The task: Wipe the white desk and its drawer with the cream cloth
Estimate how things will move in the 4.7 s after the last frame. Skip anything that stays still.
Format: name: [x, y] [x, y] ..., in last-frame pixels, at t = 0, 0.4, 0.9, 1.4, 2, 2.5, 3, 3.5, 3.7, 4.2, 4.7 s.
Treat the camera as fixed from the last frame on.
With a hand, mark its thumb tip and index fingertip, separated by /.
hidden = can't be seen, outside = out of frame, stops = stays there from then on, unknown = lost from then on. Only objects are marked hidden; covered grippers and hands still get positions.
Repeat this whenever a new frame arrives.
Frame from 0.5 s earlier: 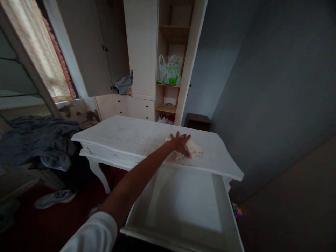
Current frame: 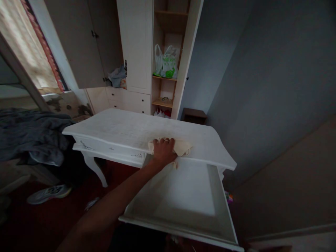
cream cloth: [172, 148] [172, 185] [162, 170] [162, 167] [188, 170] [195, 176] [188, 177] [168, 184] [160, 188] [160, 184] [173, 172]
white desk drawer: hidden [183, 196] [182, 197] [184, 195] [178, 195] [179, 193] [176, 192] [176, 192] [178, 195] [180, 195] [175, 191]
left hand: [175, 152]/[174, 142] [169, 183]/[173, 173] [166, 169]/[167, 162] [180, 166]/[182, 161] [202, 178]/[207, 175] [205, 199]/[214, 188] [187, 183]/[187, 170] unknown

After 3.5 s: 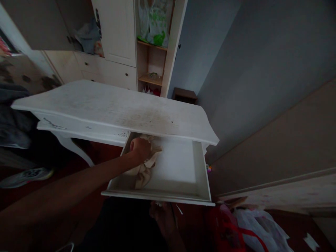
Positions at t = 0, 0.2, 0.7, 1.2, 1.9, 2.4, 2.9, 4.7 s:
cream cloth: [155, 161] [146, 164] [146, 161] [160, 150] [171, 160] [168, 168] [167, 168] hidden

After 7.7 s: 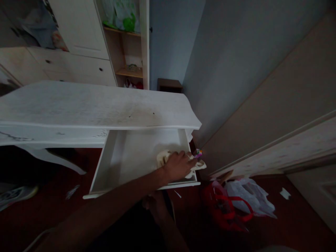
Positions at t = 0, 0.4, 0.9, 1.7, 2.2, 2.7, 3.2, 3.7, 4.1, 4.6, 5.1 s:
cream cloth: [177, 163] [168, 148] [167, 151] [164, 159] [149, 166] [131, 169] [130, 162] [132, 161] [146, 127] [143, 114] [139, 112]
white desk drawer: [145, 160] [144, 160] [144, 160] [145, 160] [150, 159] [155, 159] [155, 161] stops
left hand: [190, 167]/[196, 160] [182, 141]/[184, 134] [175, 133]/[173, 132] [181, 160]/[182, 162] [164, 178]/[164, 175] [131, 179]/[135, 167] [128, 148]/[134, 141] [131, 145]/[134, 142] [139, 110]/[141, 97] [147, 113]/[143, 95] [105, 105]/[102, 100]
right hand: [150, 188]/[145, 191] [151, 190]/[146, 192] [151, 190]/[147, 192] [151, 189]/[147, 193] [152, 189]/[150, 193] [153, 191]/[150, 195] [152, 191]/[149, 195] [153, 190]/[149, 195] [153, 190]/[148, 193] [150, 188]/[148, 183] [151, 190]/[147, 193]

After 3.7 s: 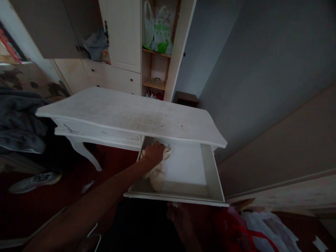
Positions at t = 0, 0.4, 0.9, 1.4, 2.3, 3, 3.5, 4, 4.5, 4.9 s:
cream cloth: [157, 167] [183, 138] [174, 125] [172, 122] stops
white desk drawer: [176, 170] [175, 171] [174, 171] [176, 171] [176, 168] [177, 160] [177, 150] [176, 145] stops
left hand: [160, 151]/[161, 149] [182, 123]/[183, 112] [180, 125]/[178, 109] [144, 113]/[141, 108] unknown
right hand: [178, 200]/[172, 204] [178, 200]/[171, 202] [173, 198]/[170, 192] [175, 199]/[169, 202] [181, 198]/[169, 204] [181, 178]/[172, 184] [180, 154]/[174, 159] [179, 142]/[174, 146] [179, 142]/[173, 147] [195, 141]/[194, 144]

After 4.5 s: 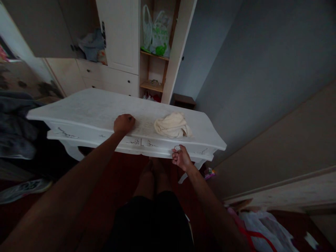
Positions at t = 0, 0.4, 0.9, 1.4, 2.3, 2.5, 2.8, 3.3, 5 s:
cream cloth: [173, 125] [173, 125] [173, 125] [173, 125] [153, 152] [147, 149] [161, 153] [184, 167] hidden
left hand: [133, 119]/[133, 119] [132, 118]/[133, 120] [132, 118]/[132, 120] [137, 114]/[137, 116] [157, 155]/[152, 145] [151, 149]/[144, 142] [166, 152]/[161, 143] [185, 160]/[182, 156] unknown
right hand: [180, 145]/[174, 150] [197, 144]/[195, 147] [208, 127]/[207, 132] [207, 122]/[207, 135] [208, 124]/[208, 134] [208, 124]/[208, 134] [209, 125]/[207, 134] [210, 126]/[208, 134] [214, 124]/[212, 131]

